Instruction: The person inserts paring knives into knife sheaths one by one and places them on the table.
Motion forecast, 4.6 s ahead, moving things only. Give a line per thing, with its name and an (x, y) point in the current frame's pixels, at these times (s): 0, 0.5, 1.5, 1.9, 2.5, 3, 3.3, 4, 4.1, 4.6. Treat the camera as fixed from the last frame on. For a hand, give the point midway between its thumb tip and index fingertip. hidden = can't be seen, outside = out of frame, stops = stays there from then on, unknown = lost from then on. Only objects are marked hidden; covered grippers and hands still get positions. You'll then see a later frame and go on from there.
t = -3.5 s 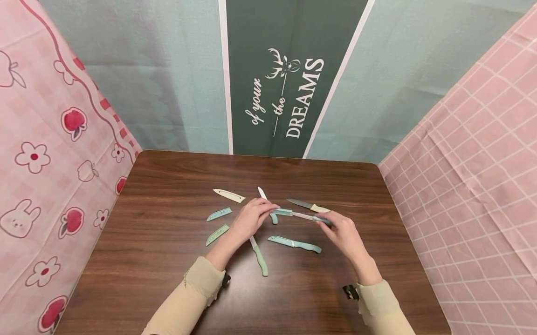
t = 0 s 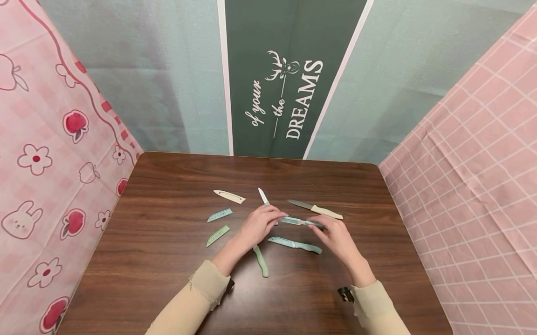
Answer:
light blue paring knife: (305, 222) (306, 224) (304, 225) (304, 225) (307, 224) (310, 224) (312, 224) stops
light blue knife sheath: (290, 221) (291, 222) (293, 223) (292, 222) (295, 221) (299, 220) stops
left hand: (289, 219) (291, 220) (293, 221) (292, 223) (295, 222) (299, 219) stops
right hand: (314, 227) (314, 228) (313, 229) (313, 229) (320, 228) (327, 229) (328, 230) stops

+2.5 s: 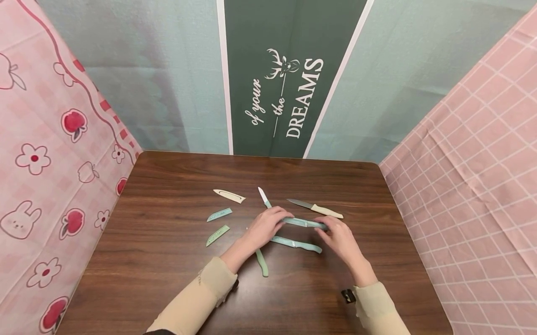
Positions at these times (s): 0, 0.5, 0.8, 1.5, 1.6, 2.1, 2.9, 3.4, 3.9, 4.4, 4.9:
left hand: (295, 222) (299, 219) (301, 218) (304, 218) (304, 219) (302, 219) (302, 219) (302, 220) (302, 219) (294, 219) (269, 222)
right hand: (321, 228) (327, 229) (328, 230) (331, 233) (331, 234) (328, 234) (327, 235) (327, 235) (326, 234) (319, 228) (299, 227)

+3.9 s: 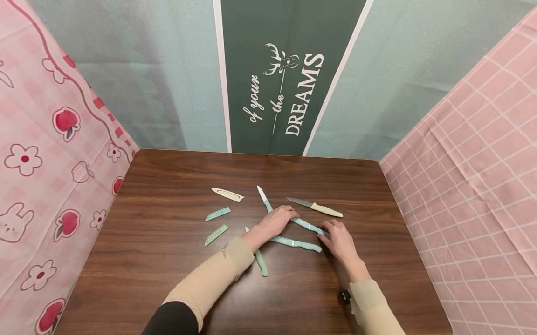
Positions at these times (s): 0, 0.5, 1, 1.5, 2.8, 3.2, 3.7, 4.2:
left hand: (301, 218) (293, 218) (268, 222) (232, 230) (217, 237) (218, 237) (219, 240) (223, 235)
right hand: (326, 233) (318, 228) (298, 226) (273, 226) (225, 233) stops

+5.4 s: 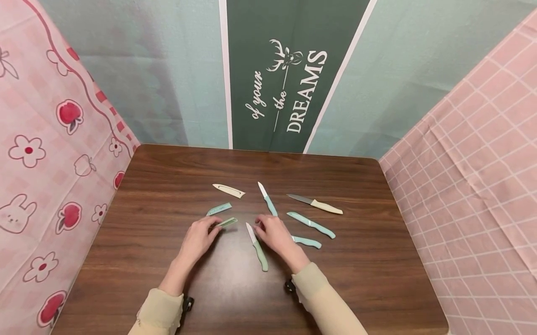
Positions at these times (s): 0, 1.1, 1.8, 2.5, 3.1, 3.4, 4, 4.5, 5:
light green paring knife: (257, 247) (256, 245) (258, 243) (276, 217) (289, 210) (290, 210) (288, 208) (285, 208) (283, 210)
light green knife sheath: (225, 223) (224, 225) (224, 225) (224, 224) (227, 220) (229, 212) (243, 201) (248, 199) (251, 202)
left hand: (225, 227) (223, 229) (223, 229) (222, 228) (224, 221) (226, 214) (241, 201) (248, 198) (250, 200)
right hand: (259, 228) (261, 248) (263, 246) (280, 218) (293, 212) (295, 211) (294, 212) (291, 212) (289, 213)

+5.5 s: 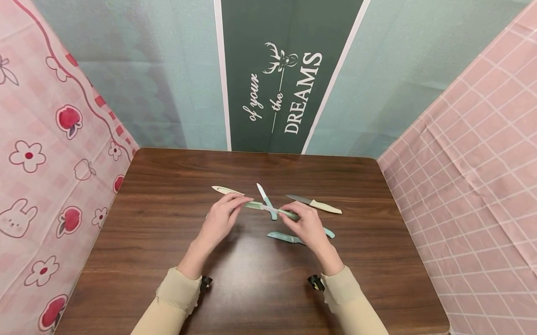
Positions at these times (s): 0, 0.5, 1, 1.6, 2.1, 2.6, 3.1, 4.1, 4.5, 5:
light green paring knife: (279, 211) (277, 213) (277, 213) (277, 213) (275, 212) (275, 212) (276, 217) (261, 219) (256, 222) (250, 227)
light green knife sheath: (254, 205) (258, 208) (260, 209) (261, 210) (262, 209) (262, 210) (264, 215) (248, 218) (243, 222) (237, 228)
left hand: (251, 204) (256, 206) (258, 206) (258, 207) (260, 207) (262, 207) (265, 213) (248, 220) (242, 224) (237, 230)
right hand: (285, 215) (283, 216) (282, 216) (282, 216) (281, 216) (280, 216) (281, 220) (277, 222) (275, 225) (271, 228)

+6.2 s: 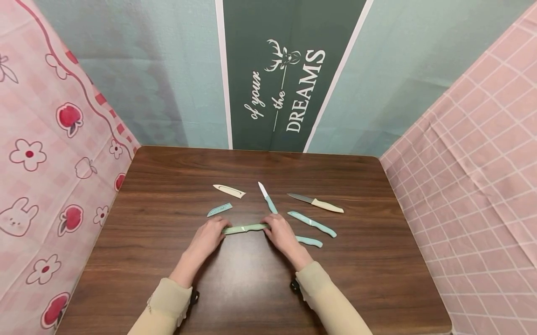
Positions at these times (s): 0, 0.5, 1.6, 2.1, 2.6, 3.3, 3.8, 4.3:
left hand: (231, 234) (230, 232) (219, 212) (217, 210) (220, 214) (222, 217) (224, 214) (223, 212)
right hand: (267, 228) (266, 225) (244, 214) (232, 210) (231, 214) (236, 216) (237, 212) (249, 206)

